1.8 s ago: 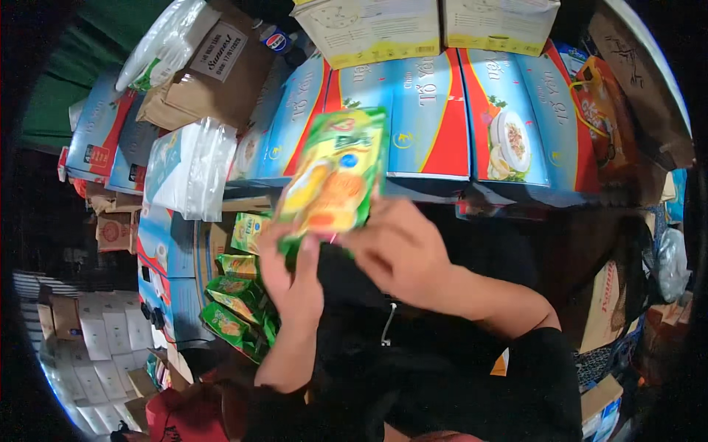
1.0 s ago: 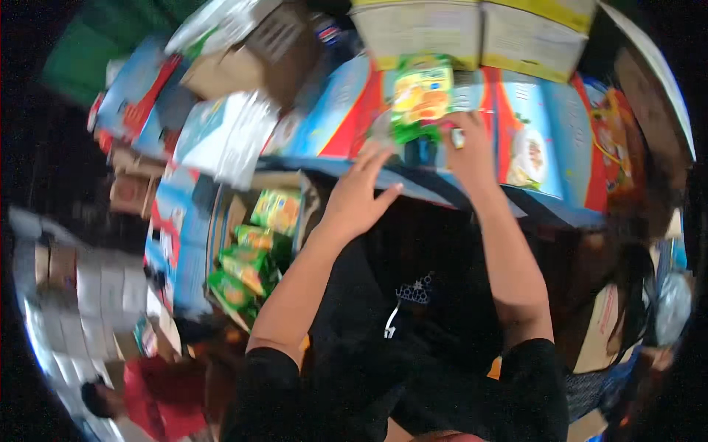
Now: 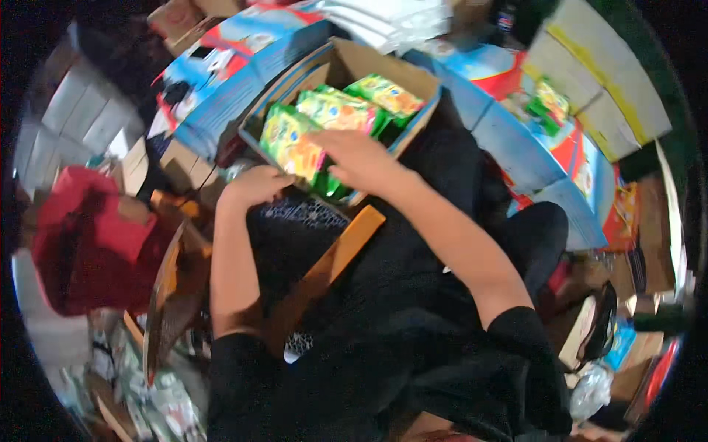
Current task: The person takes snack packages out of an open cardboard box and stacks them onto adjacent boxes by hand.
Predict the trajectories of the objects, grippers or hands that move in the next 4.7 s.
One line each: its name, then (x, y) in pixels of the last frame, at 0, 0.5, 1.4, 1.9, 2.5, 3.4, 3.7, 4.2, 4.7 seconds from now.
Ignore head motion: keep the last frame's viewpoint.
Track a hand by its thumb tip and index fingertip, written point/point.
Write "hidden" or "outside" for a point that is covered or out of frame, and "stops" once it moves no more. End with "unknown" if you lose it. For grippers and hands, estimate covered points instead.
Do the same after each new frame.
green Pia snack package: (292, 141) (334, 134) (560, 91) stops
green Pia snack package: (337, 110) (337, 110) (337, 110) (337, 110) (326, 126) (617, 142) (610, 141) (581, 126) (590, 116)
left hand: (295, 178)/(281, 191) (359, 190)/(351, 146) (551, 121)/(537, 92) (414, 142)/(412, 134) (343, 138)/(324, 117) (569, 191)/(592, 184) (587, 160)/(610, 159) (569, 160)/(579, 151) (482, 147)/(489, 137)
right hand: (335, 161)/(309, 137) (382, 182)/(381, 170) (559, 111)/(564, 109) (517, 142)/(524, 133) (469, 172)/(467, 163) (573, 198)/(607, 185) (583, 166)/(592, 176) (559, 166)/(575, 160) (582, 157)/(601, 160)

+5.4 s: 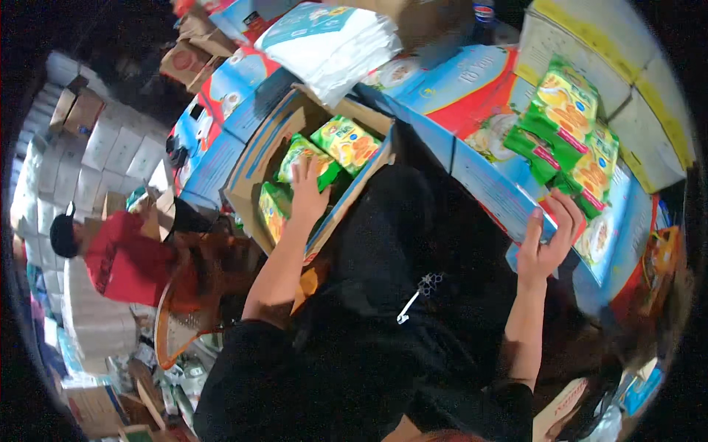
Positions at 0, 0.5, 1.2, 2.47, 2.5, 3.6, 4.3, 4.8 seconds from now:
large green Pia snack bag: (306, 164) (301, 121) (625, 186) (608, 163) stops
green Pia snack package: (275, 210) (275, 210) hidden (274, 212) (275, 212) (259, 128) (679, 303) (659, 239)
left hand: (328, 186)/(314, 157) (306, 157)/(271, 114) (579, 227)/(634, 204) (315, 223)/(291, 191) (318, 224)/(293, 189) (255, 180)/(247, 165) (611, 282)/(646, 272) (610, 241)/(628, 221)
right hand: (539, 209)/(548, 199) (500, 221)/(516, 210) (582, 227)/(612, 243) (570, 237)/(595, 236) (562, 236)/(586, 234) (483, 238)/(510, 226) (616, 317)/(627, 311) (612, 253)/(617, 248)

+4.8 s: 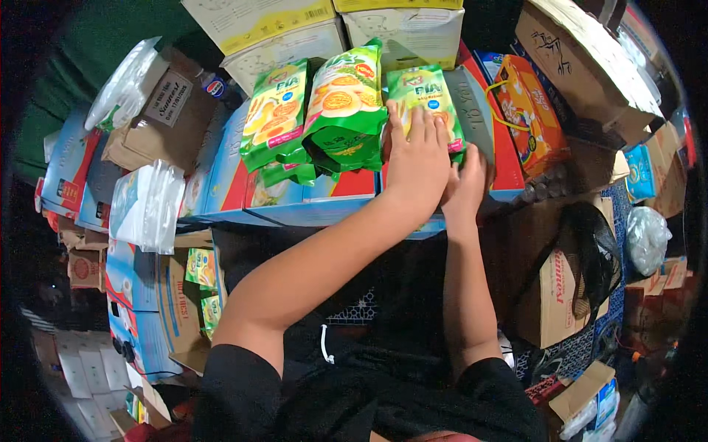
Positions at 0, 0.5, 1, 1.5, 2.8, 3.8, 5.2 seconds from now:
green Pia snack package: (424, 108) (394, 112) (424, 142) stops
green Pia snack package: (201, 267) (201, 267) (201, 267) (208, 262) (465, 143) (422, 78) (422, 78)
large green Pia snack bag: (210, 311) (210, 311) (210, 311) (210, 311) (210, 311) (210, 311) (206, 335)
left hand: (435, 151)/(436, 117) (401, 269)/(399, 237) (208, 299)/(205, 300) (212, 272)/(221, 274) (441, 166)/(429, 191) (243, 273)/(237, 269) (206, 340)/(202, 345)
right hand: (454, 155)/(458, 145) (423, 159)/(440, 140) (472, 150)/(486, 138) (297, 266)/(282, 268) (471, 217)/(516, 224) (458, 143)/(491, 131) (300, 248)/(285, 242)

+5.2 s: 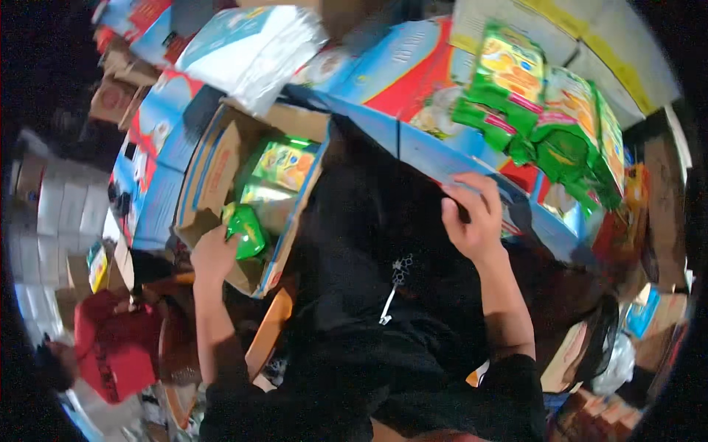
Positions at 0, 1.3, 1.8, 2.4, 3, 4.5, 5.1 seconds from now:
large green Pia snack bag: (243, 230) (554, 104) (543, 66) (527, 66) stops
green Pia snack package: (265, 199) (265, 199) (265, 199) (265, 199) (267, 209) (425, 84) (431, 64)
left hand: (237, 234)/(226, 236) (526, 131)/(543, 133) (503, 63)/(522, 60) (285, 184)/(269, 172) (269, 232)/(260, 230) (397, 139)/(376, 133) (412, 147)/(414, 129)
right hand: (446, 200)/(445, 188) (494, 174)/(547, 146) (495, 170)/(541, 138) (488, 173)/(496, 146) (363, 187)/(360, 175) (434, 152)/(452, 117) (420, 168)/(436, 140)

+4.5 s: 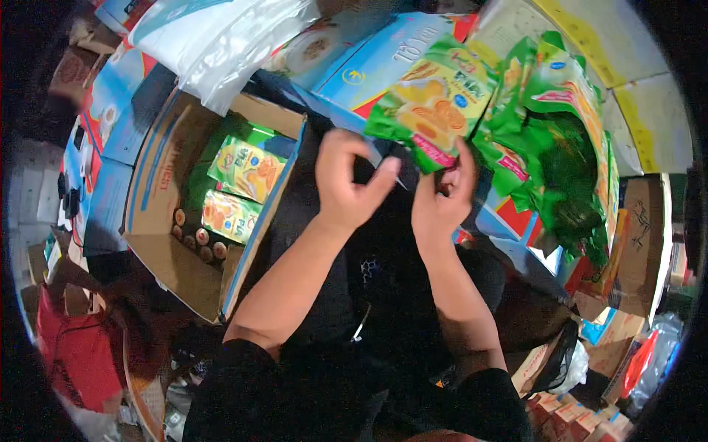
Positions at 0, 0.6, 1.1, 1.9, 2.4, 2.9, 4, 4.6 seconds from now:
green Pia snack package: (436, 102) (450, 81) stops
green Pia snack package: (248, 168) (248, 168) (229, 171) (190, 197) (377, 208) (419, 134) (475, 82) (475, 82)
left hand: (392, 164)/(367, 154) (405, 172)/(412, 151) (232, 202)/(233, 216) (163, 206)/(177, 203) (274, 226)/(274, 213) (326, 137)/(326, 128) (342, 84)/(329, 78) (331, 302)/(314, 274)
right hand: (427, 175)/(455, 141) (411, 195)/(433, 165) (379, 214)/(378, 197) (367, 240)/(360, 213) (369, 309)/(404, 217) (401, 229)/(440, 162) (432, 183)/(476, 147) (318, 263)/(307, 249)

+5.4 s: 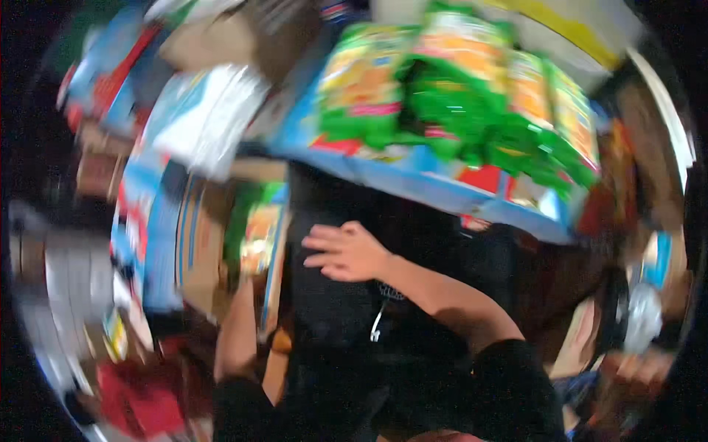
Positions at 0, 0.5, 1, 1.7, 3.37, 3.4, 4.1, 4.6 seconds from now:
green Pia snack package: (257, 249) (223, 264) (384, 257) (592, 204) hidden hidden (591, 180) (591, 180)
green Pia snack package: (263, 223) (263, 223) (263, 223) (263, 223) (263, 223) (263, 223) (271, 218) (259, 204)
left hand: (273, 258)/(275, 267) (198, 263)/(206, 260) (298, 264)/(290, 243) (567, 291)/(565, 230) (374, 231)/(369, 227) (376, 229)/(370, 224) (274, 244)/(279, 200) (264, 234)/(242, 196)
right hand: (325, 269)/(309, 263) (318, 279)/(301, 269) (410, 356)/(440, 311) (574, 249)/(597, 230) (383, 230)/(376, 205) (384, 228)/(378, 203) (389, 253)/(390, 244) (383, 251)/(381, 237)

